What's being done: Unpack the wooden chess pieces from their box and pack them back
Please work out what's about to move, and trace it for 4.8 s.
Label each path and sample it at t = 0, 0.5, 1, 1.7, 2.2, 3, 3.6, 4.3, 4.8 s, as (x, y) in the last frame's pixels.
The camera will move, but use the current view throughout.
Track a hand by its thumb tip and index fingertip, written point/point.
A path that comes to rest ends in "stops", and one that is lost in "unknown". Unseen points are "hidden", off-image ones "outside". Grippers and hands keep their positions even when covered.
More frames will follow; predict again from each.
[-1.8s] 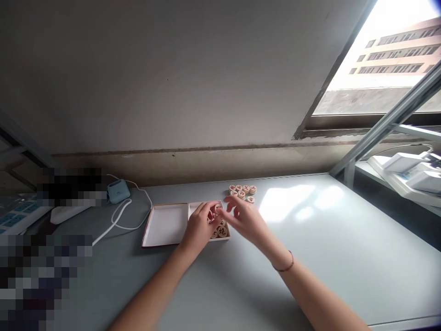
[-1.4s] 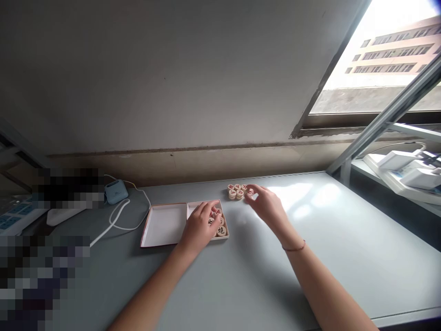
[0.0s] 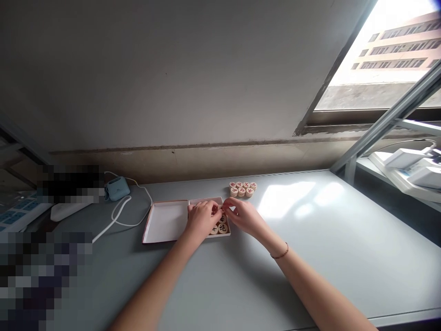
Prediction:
round wooden chess piece: hidden (227, 194) (256, 196) (257, 196) (257, 196) hidden hidden hidden hidden
round wooden chess piece: hidden (214, 198) (212, 198) (265, 188) (259, 193) (257, 192) stops
round wooden chess piece: hidden hidden hidden hidden hidden hidden hidden (207, 222) (236, 202)
round wooden chess piece: hidden hidden hidden hidden hidden hidden hidden (207, 218) (200, 211)
left hand: (219, 210)/(219, 213) (214, 200)/(214, 199) (214, 203)/(214, 195) (217, 209)/(221, 200) (215, 208)/(220, 202) (198, 206)/(201, 210) (196, 223)/(197, 225) (210, 222)/(210, 216) (203, 214)/(201, 210)
right hand: (228, 208)/(224, 209) (231, 199)/(225, 196) (256, 193)/(256, 195) (261, 184)/(263, 183) (257, 197)/(259, 193) (248, 192)/(251, 193) (219, 212)/(220, 217) (213, 223)/(205, 218) (237, 201)/(241, 202)

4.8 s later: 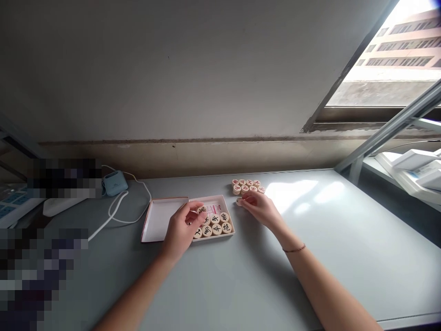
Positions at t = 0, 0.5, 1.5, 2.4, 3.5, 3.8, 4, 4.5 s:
round wooden chess piece: (203, 210) (214, 220) (239, 195) stops
round wooden chess piece: hidden hidden hidden (214, 217) hidden hidden hidden (248, 200)
round wooden chess piece: hidden hidden hidden (210, 212) (243, 198) (248, 196) stops
left hand: (205, 213)/(203, 208) (218, 225)/(219, 216) (204, 218)/(207, 215) (211, 214)/(211, 213) (217, 224)/(216, 208) (210, 220)/(214, 208) (209, 220)/(213, 210) (216, 218)/(214, 222)
right hand: (240, 199)/(243, 201) (215, 221)/(213, 220) (241, 202)/(237, 197) (218, 220)/(213, 214) (240, 203)/(237, 198) (250, 201)/(250, 199) (250, 201)/(248, 198) (223, 218)/(220, 212)

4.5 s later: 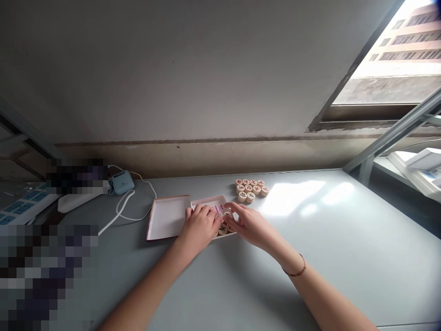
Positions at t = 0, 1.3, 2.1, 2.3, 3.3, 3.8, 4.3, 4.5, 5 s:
round wooden chess piece: hidden (215, 208) (260, 196) stops
round wooden chess piece: hidden hidden hidden hidden hidden (227, 211) (266, 203) stops
round wooden chess piece: (228, 216) (228, 216) (228, 216) (228, 216) (225, 209) (224, 206) (212, 202) (224, 212) (270, 196)
left hand: (219, 217)/(217, 221) (219, 213)/(217, 203) (193, 215)/(198, 210) (192, 215)/(199, 213) (229, 219)/(228, 225) (223, 207)/(224, 206) (215, 207)/(212, 196) (226, 217)/(225, 209) (197, 209)/(200, 202)
right hand: (226, 217)/(223, 211) (255, 200)/(256, 200) (261, 202)/(262, 200) (261, 202)/(260, 198) (233, 209)/(228, 214) (231, 212)/(228, 206) (268, 202)/(270, 203) (241, 205)/(242, 198) (268, 198)/(268, 197)

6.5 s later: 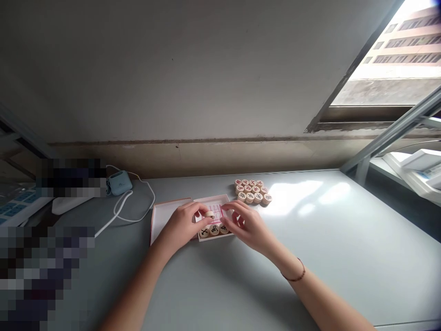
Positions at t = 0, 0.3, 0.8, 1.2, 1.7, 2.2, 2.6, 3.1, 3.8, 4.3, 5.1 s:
round wooden chess piece: (209, 215) (231, 209) (244, 208) (244, 209) (243, 210) hidden hidden hidden hidden hidden hidden
round wooden chess piece: (205, 232) (205, 231) (206, 231) (211, 218) (250, 202) (244, 207) stops
round wooden chess piece: (214, 230) (214, 230) (214, 230) (214, 230) hidden hidden hidden hidden (229, 218) (253, 208) (252, 211)
left hand: (210, 218)/(209, 218) (216, 224)/(214, 215) (208, 234)/(205, 233) (213, 218)/(210, 222) (220, 218)/(221, 217) (219, 222)/(219, 222) (216, 223)/(218, 226) (215, 224)/(218, 225) (226, 222)/(230, 209) (211, 225)/(213, 230) (229, 232)/(230, 217)
right hand: (223, 217)/(221, 213) (233, 209)/(234, 217) (248, 207)/(259, 216) (230, 215)/(233, 217) (247, 198)/(256, 211) (240, 209)/(254, 212) (241, 210)/(247, 208) (243, 212)/(249, 211) (233, 214)/(236, 224) (255, 207)/(267, 216) (253, 204)/(264, 214)

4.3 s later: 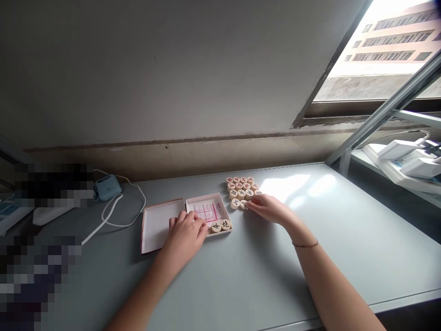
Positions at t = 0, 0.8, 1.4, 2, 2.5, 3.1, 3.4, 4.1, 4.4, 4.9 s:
round wooden chess piece: (216, 226) (216, 226) (216, 226) (216, 225) (252, 205) (251, 206) (251, 206) (251, 206) hidden hidden
round wooden chess piece: hidden hidden hidden hidden (215, 228) (221, 219) (253, 201) stops
left hand: (203, 225)/(205, 230) (221, 231)/(221, 216) (217, 233)/(221, 217) (217, 232)/(221, 223) (219, 229)/(215, 219) (218, 220)/(218, 221) (224, 231)/(224, 222) (216, 227)/(219, 219) (222, 226)/(223, 221) (227, 224)/(223, 213)
right hand: (245, 204)/(258, 212) (243, 201)/(254, 211) (243, 208)/(256, 211) (233, 212)/(250, 217) (251, 205)/(259, 215) (229, 218)/(233, 221) (246, 204)/(253, 213) (247, 196)/(260, 209) (227, 221)/(225, 221) (226, 216)/(226, 219)

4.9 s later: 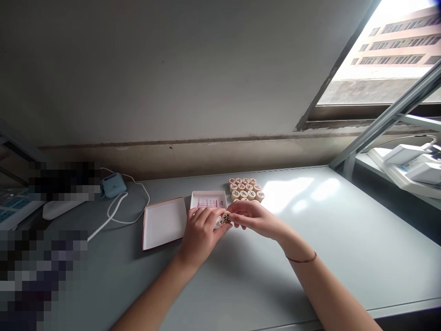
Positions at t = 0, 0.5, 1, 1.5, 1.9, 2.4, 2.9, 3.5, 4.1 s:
folded red-lined chessboard sheet: (208, 203) (208, 203) (208, 203) (208, 203) (208, 203) (208, 203) (208, 203) (198, 210) (253, 232)
round wooden chess piece: (226, 217) (268, 206) (264, 205) (264, 207) (264, 209) hidden hidden hidden hidden
round wooden chess piece: (220, 222) (221, 221) (221, 221) (228, 220) (265, 203) stops
left hand: (230, 223)/(226, 212) (222, 222)/(225, 219) (225, 223)/(224, 219) (226, 218)/(227, 218) (223, 224)/(226, 222) (221, 231)/(224, 228) (193, 209)/(192, 206) (193, 211)/(195, 212) (195, 233)/(194, 235)
right hand: (229, 214)/(228, 218) (266, 208)/(268, 210) (260, 198)/(267, 207) (230, 223)/(233, 226) (264, 205)/(275, 213) (261, 210)/(274, 214) (235, 204)/(236, 207) (212, 206)/(210, 207) (258, 225)/(255, 226)

